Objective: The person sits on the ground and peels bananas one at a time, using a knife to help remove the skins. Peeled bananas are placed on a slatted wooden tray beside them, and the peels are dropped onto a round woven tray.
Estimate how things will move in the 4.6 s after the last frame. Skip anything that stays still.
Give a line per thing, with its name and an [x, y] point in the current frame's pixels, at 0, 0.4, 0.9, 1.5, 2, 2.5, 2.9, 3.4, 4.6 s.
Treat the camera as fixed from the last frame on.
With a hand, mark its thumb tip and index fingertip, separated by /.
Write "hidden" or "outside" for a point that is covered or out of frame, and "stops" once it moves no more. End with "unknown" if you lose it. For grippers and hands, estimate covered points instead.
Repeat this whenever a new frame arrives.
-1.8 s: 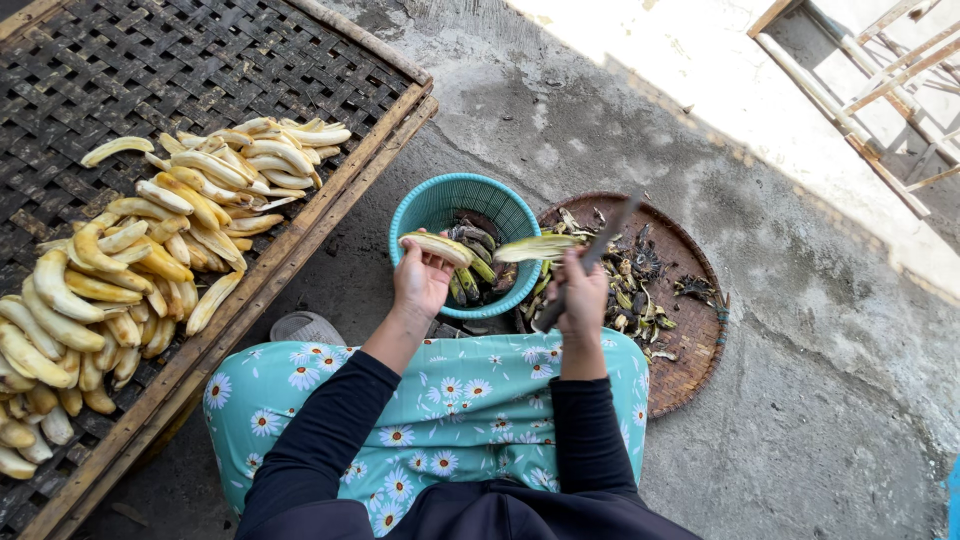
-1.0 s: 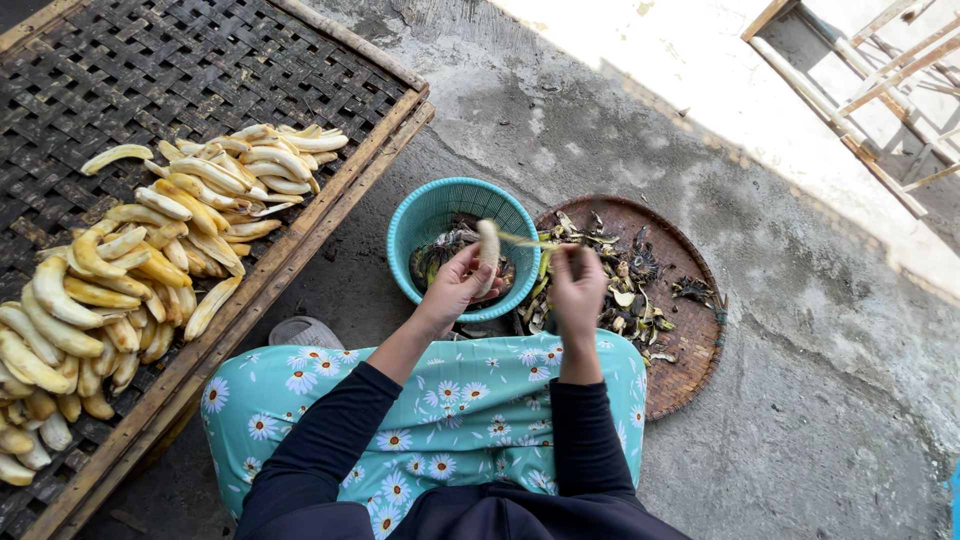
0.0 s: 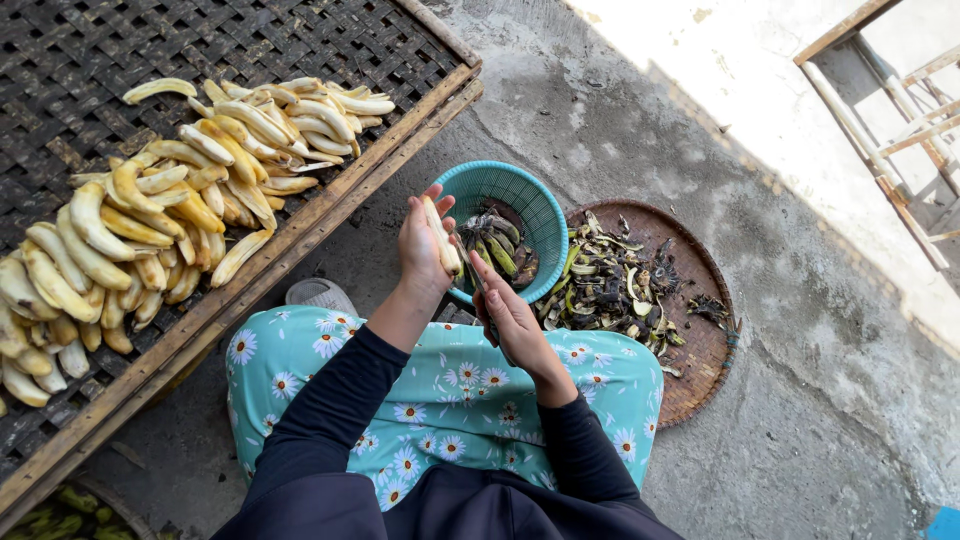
kitchen knife: [475, 285] [458, 279] [458, 277] [482, 276] [481, 265] [569, 238] [587, 240] [584, 243] [517, 235]
banana: [441, 237] [436, 236] [436, 232] [468, 259] [477, 263] [331, 178] [158, 143] stops
banana: hidden hidden hidden hidden hidden hidden hidden [484, 253] [485, 233]
left hand: [410, 197]/[438, 188] [405, 194]/[427, 190] [403, 192]/[429, 189] [444, 215]/[469, 222] [462, 226]/[490, 220] [332, 155]/[294, 131] [266, 83]/[260, 62] [501, 262]/[509, 250] [493, 250]/[505, 233]
right hand: [488, 293]/[475, 256] [473, 300]/[466, 261] [473, 302]/[469, 261] [487, 289]/[483, 251] [491, 274]/[490, 235] [566, 261]/[589, 224] [584, 261]/[607, 231] [581, 266]/[598, 241] [525, 265]/[530, 237]

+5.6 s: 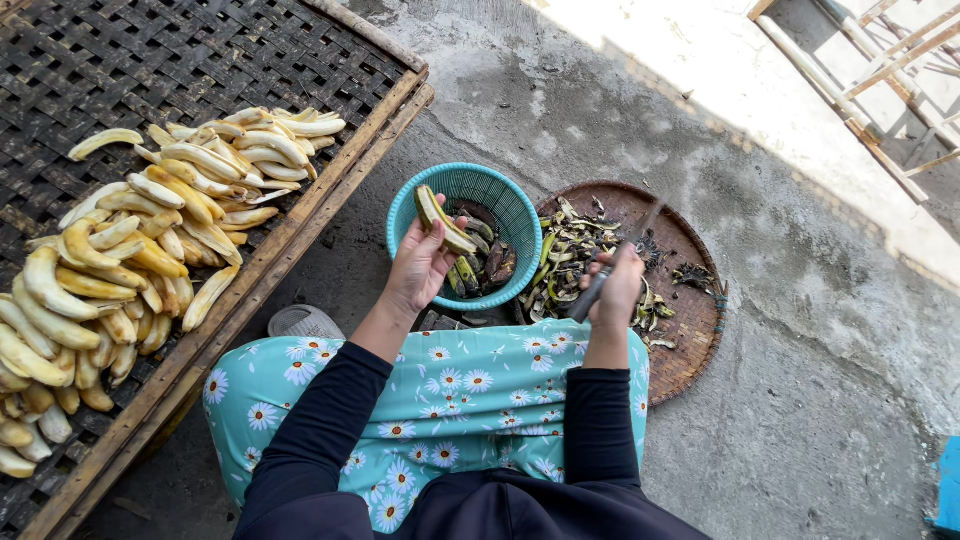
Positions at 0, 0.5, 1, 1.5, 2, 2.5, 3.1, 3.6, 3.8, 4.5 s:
kitchen knife: [615, 262] [523, 267] [606, 246] [524, 247] [521, 252] [554, 269] [636, 256] [539, 247] [549, 247] [425, 289]
banana: [442, 220] [482, 247] [469, 258] [479, 257] [480, 267] [459, 249] [486, 243] [429, 211] [415, 207] [404, 246]
left hand: [439, 218]/[443, 194] [478, 252]/[481, 222] [480, 249]/[485, 236] [491, 262]/[489, 249] [462, 239]/[474, 238] [446, 233]/[452, 230] [487, 256]/[490, 230] [430, 229]/[401, 179] [401, 206]/[391, 174] [369, 213]/[396, 201]
right hand: [631, 244]/[622, 248] [505, 264]/[503, 263] [576, 245]/[591, 237] [503, 255]/[499, 255] [502, 256]/[499, 254] [529, 258]/[549, 236] [624, 239]/[624, 240] [522, 255]/[531, 234] [528, 253]/[533, 232] [446, 309]/[433, 268]

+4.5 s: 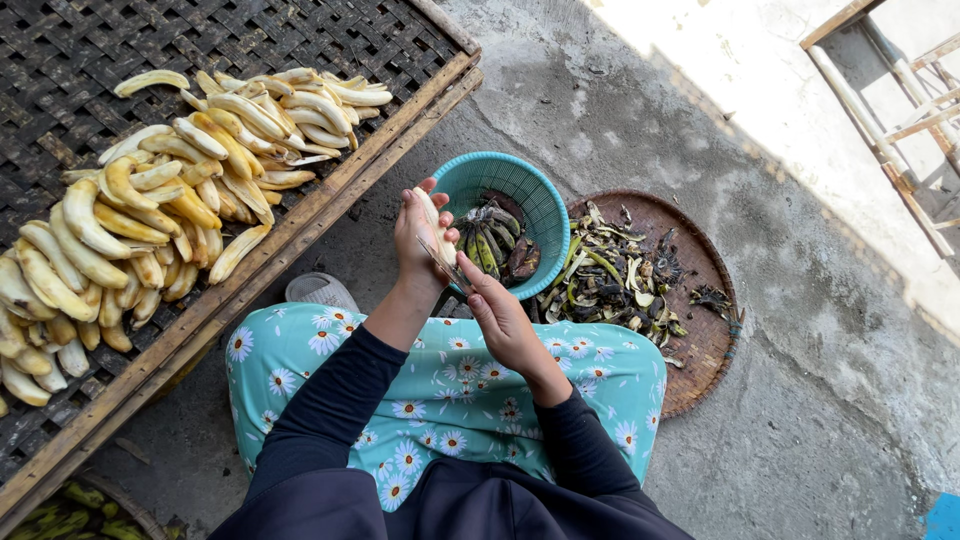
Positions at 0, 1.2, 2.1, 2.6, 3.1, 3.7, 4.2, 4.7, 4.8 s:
kitchen knife: [451, 274] [481, 258] [574, 236] [588, 238] [584, 235] [532, 228] [542, 246] [598, 280] [638, 283]
banana: [434, 228] [479, 261] [125, 90] [170, 144] stops
banana: hidden hidden hidden hidden [470, 229] [505, 219] [500, 229] [461, 194] [463, 199]
left hand: [402, 191]/[430, 182] [459, 228]/[482, 225] [175, 106]/[128, 88] [479, 250]/[501, 236] [500, 220]/[495, 221] [514, 226]/[522, 214] [502, 244]/[520, 229] [439, 190]/[454, 172] [438, 186]/[461, 184]
right hand: [469, 298]/[462, 254] [491, 272]/[488, 232] [574, 259]/[597, 223] [588, 262]/[612, 229] [583, 262]/[609, 232] [537, 256]/[546, 220] [558, 243]/[534, 242] [625, 257]/[603, 260] [661, 274]/[642, 273]

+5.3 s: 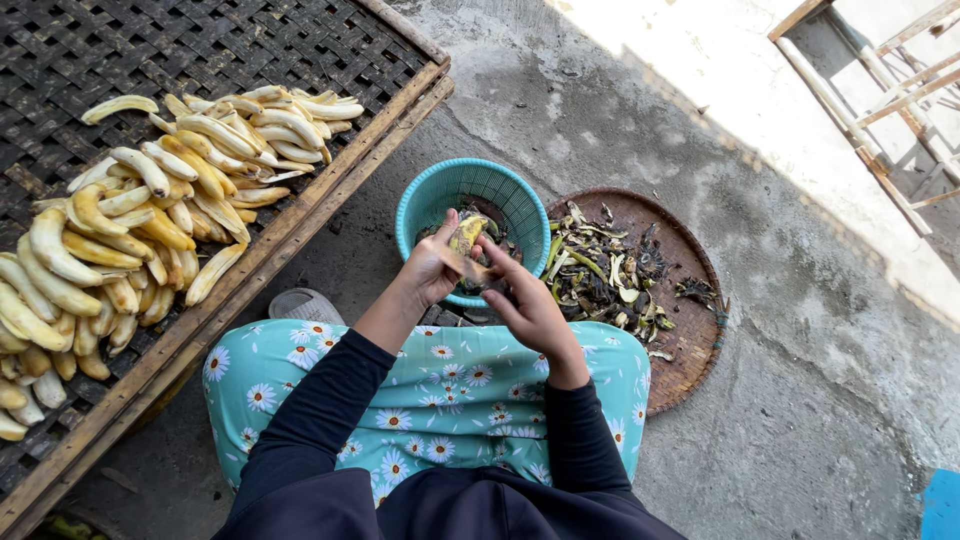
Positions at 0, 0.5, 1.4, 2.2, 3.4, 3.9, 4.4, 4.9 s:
kitchen knife: [468, 268] [470, 263] [529, 248] [626, 267] [624, 269] [541, 274] [583, 266] [575, 246]
banana: [465, 240] [482, 239] [494, 258] [440, 234] [485, 260] [487, 255] [493, 257] [473, 236]
left hand: [448, 211]/[476, 226] [470, 221]/[490, 240] [502, 266]/[500, 250] [431, 213]/[437, 211] [479, 246]/[494, 237] [480, 246]/[495, 231] [485, 249]/[510, 235] [462, 229]/[485, 212]
right hand: [487, 293]/[491, 239] [493, 289]/[482, 251] [505, 259]/[510, 250] [603, 253]/[614, 243] [604, 254]/[622, 243] [520, 262]/[520, 258] [556, 265]/[567, 243] [546, 257]/[553, 240]

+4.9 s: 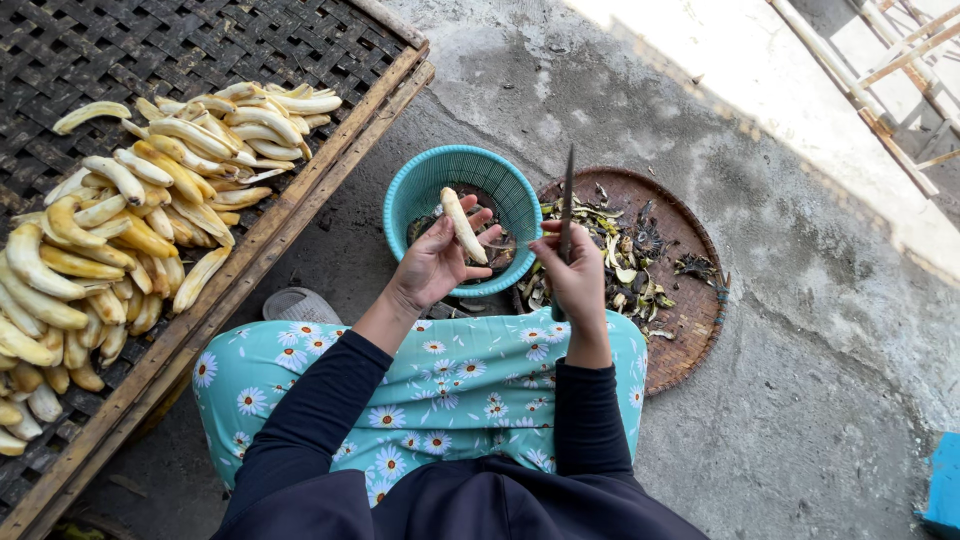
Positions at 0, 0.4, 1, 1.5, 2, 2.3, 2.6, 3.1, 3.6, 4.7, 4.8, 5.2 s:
kitchen knife: [566, 229] [518, 253] [577, 196] [689, 232] [486, 258] [417, 261] [417, 261] [427, 259] [445, 254] [578, 203] [579, 205] [561, 210]
banana: [462, 225] [461, 228] [444, 211] [470, 212] [414, 229] [401, 226] [397, 225] [410, 234] [427, 245] [182, 114] [165, 120] [187, 138]
left hand: [450, 219]/[474, 200] [441, 219]/[469, 201] [427, 204]/[448, 189] [468, 233]/[465, 199] [389, 193]/[406, 182] [377, 190]/[396, 184] [373, 187]/[397, 179] [389, 192]/[409, 192] [412, 205]/[429, 206] [211, 122]/[138, 85] [199, 112]/[133, 80] [448, 249]/[470, 239]
right hand: [537, 242]/[544, 225] [495, 263]/[500, 228] [546, 226]/[552, 203] [662, 242]/[717, 236] [487, 241]/[482, 202] [442, 288]/[432, 243] [443, 287]/[433, 242] [446, 278]/[438, 237] [456, 265]/[446, 226] [580, 230]/[607, 190] [580, 230]/[607, 192] [566, 233]/[589, 197]

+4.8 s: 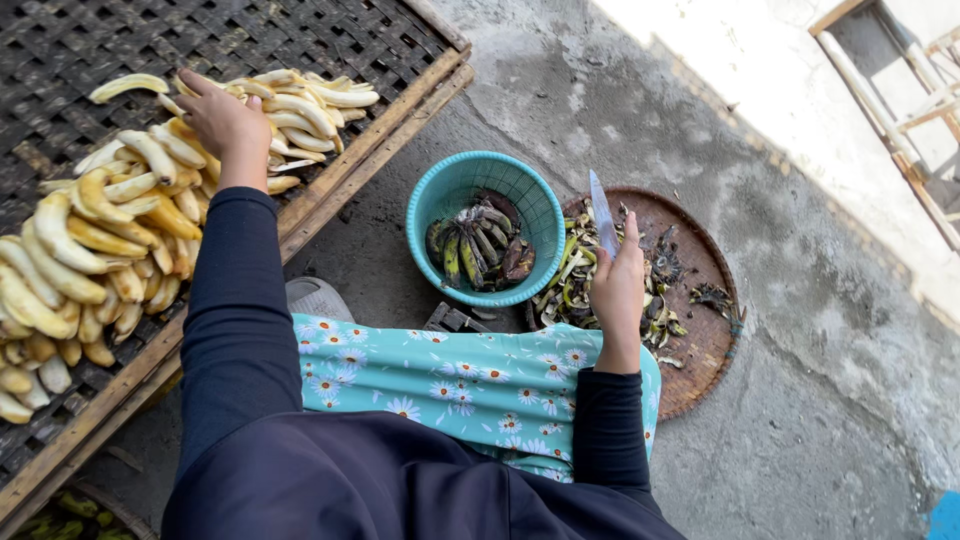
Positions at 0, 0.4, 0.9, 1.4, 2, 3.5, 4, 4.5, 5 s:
kitchen knife: [605, 225] [586, 228] [571, 226] [552, 219] [532, 240] [563, 267] [597, 260] [578, 274] [583, 267]
banana: [202, 99] [223, 121] stops
banana: hidden hidden [471, 223] [512, 206] [486, 220] [512, 244] [515, 270] [488, 238] [508, 248]
left hand: [234, 92]/[173, 54] [465, 253]/[489, 245] [488, 221]/[483, 213] [510, 216]/[519, 191] [497, 240]/[513, 222] [503, 234]/[521, 215] [526, 297]/[531, 267] [494, 234]/[501, 220] [520, 276]/[524, 237]
right hand: [603, 250]/[635, 215] [589, 252]/[616, 218] [574, 253]/[599, 218] [553, 246]/[562, 209] [545, 243]/[528, 234] [548, 260]/[548, 256] [581, 247]/[584, 243] [544, 278]/[567, 250] [566, 255]/[564, 250]

